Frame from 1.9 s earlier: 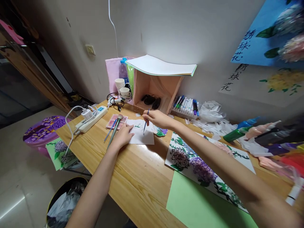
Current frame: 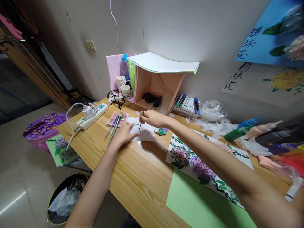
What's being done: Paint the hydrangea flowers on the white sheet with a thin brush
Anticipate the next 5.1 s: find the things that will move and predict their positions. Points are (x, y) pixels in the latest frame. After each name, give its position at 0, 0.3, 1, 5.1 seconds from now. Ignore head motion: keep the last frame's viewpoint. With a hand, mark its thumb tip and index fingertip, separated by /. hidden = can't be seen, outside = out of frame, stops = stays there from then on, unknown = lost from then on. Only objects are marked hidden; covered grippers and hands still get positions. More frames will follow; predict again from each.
thin blue paintbrush: (142, 121) (142, 121) (174, 109) hidden
left hand: (138, 135)/(135, 124) (138, 135)/(136, 125) (138, 133)/(135, 124) outside
right hand: (142, 117)/(141, 124) (142, 116)/(141, 123) (176, 103)/(171, 111) unknown

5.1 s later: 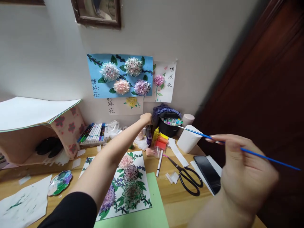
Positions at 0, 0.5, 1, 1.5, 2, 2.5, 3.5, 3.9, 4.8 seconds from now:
thin blue paintbrush: (240, 148) (207, 162) (170, 177) outside outside outside outside outside (30, 221)
black paint bottle: hidden (151, 123) (101, 149) outside outside outside outside outside (17, 224)
nozzle cap of the black paint bottle: hidden hidden (92, 134) outside outside outside outside outside (28, 194)
left hand: (153, 121)/(152, 118) (154, 116)/(153, 114) (93, 133)/(92, 132) outside outside outside outside outside (27, 198)/(26, 194)

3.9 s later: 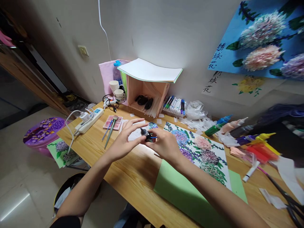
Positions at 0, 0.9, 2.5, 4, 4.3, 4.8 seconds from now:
thin blue paintbrush: (153, 137) (164, 136) (233, 144) (178, 136) (194, 137) (198, 133)
black paint bottle: (149, 137) (157, 134) (157, 129) (159, 132) stops
nozzle cap of the black paint bottle: (143, 132) (138, 121) (145, 120) stops
left hand: (145, 136)/(148, 125) (140, 123)/(138, 121) (159, 131)/(158, 124) (160, 134)/(161, 127) stops
right hand: (143, 141)/(146, 135) (154, 138)/(157, 131) (252, 145)/(209, 148) (170, 131)/(172, 138) (187, 130)/(185, 139) (199, 123)/(191, 136)

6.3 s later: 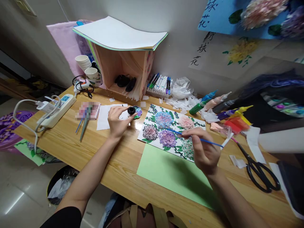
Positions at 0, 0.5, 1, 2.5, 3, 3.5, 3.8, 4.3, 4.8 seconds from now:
thin blue paintbrush: (195, 138) (222, 143) (189, 156) (178, 152) (179, 152) (181, 152) (183, 152) (189, 153) (198, 145)
black paint bottle: (131, 111) (133, 112) (133, 112) (135, 114) (136, 114) (136, 114) (136, 114) (137, 114) (145, 123)
left hand: (136, 114)/(131, 108) (137, 114)/(132, 109) (137, 114)/(131, 110) (141, 118)/(135, 112) (141, 117)/(134, 112) (141, 118)/(134, 111) (141, 117)/(135, 112) (142, 118)/(136, 112) (149, 126)/(147, 119)
right hand: (193, 137)/(184, 136) (229, 143)/(210, 145) (183, 155)/(177, 154) (175, 152)/(171, 152) (177, 152)/(172, 152) (178, 152)/(174, 154) (179, 151)/(175, 154) (186, 150)/(178, 153) (203, 149)/(190, 144)

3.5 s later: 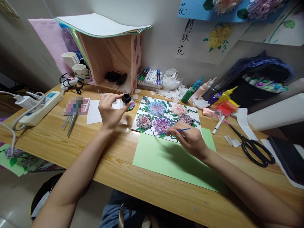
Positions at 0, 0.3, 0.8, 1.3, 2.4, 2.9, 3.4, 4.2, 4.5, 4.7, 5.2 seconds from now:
thin blue paintbrush: (175, 131) (177, 130) (182, 129) (188, 111) (168, 121) (180, 115) (182, 112) (172, 129) stops
black paint bottle: (126, 99) (126, 99) (127, 99) (136, 108) (141, 112) (140, 111) (139, 111) (135, 107) stops
left hand: (132, 102)/(124, 97) (131, 102)/(124, 97) (132, 103)/(125, 97) (140, 111)/(138, 103) (143, 114)/(143, 107) (142, 113)/(140, 107) (142, 113)/(139, 106) (140, 110)/(135, 104) stops
right hand: (172, 131)/(168, 135) (173, 129)/(169, 135) (179, 126)/(172, 132) (194, 114)/(181, 112) (164, 123)/(157, 120) (182, 115)/(170, 115) (184, 111)/(172, 112) (171, 127)/(165, 131) (168, 128)/(163, 131) stops

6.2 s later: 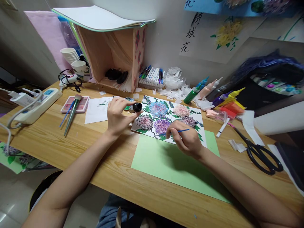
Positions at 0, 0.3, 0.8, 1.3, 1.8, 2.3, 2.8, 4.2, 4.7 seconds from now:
thin blue paintbrush: (175, 132) (176, 132) (177, 131) (180, 129) outside hidden outside (191, 87) (159, 85)
black paint bottle: (136, 108) (137, 107) (137, 108) (137, 107) (127, 100) (121, 100) (121, 100) (129, 106) (108, 95)
left hand: (141, 111)/(136, 104) (141, 111)/(136, 104) (141, 111)/(136, 104) (140, 110)/(136, 104) (132, 103)/(125, 99) (126, 102)/(118, 96) (127, 102)/(119, 97) (134, 108)/(127, 105) (113, 96)/(104, 96)

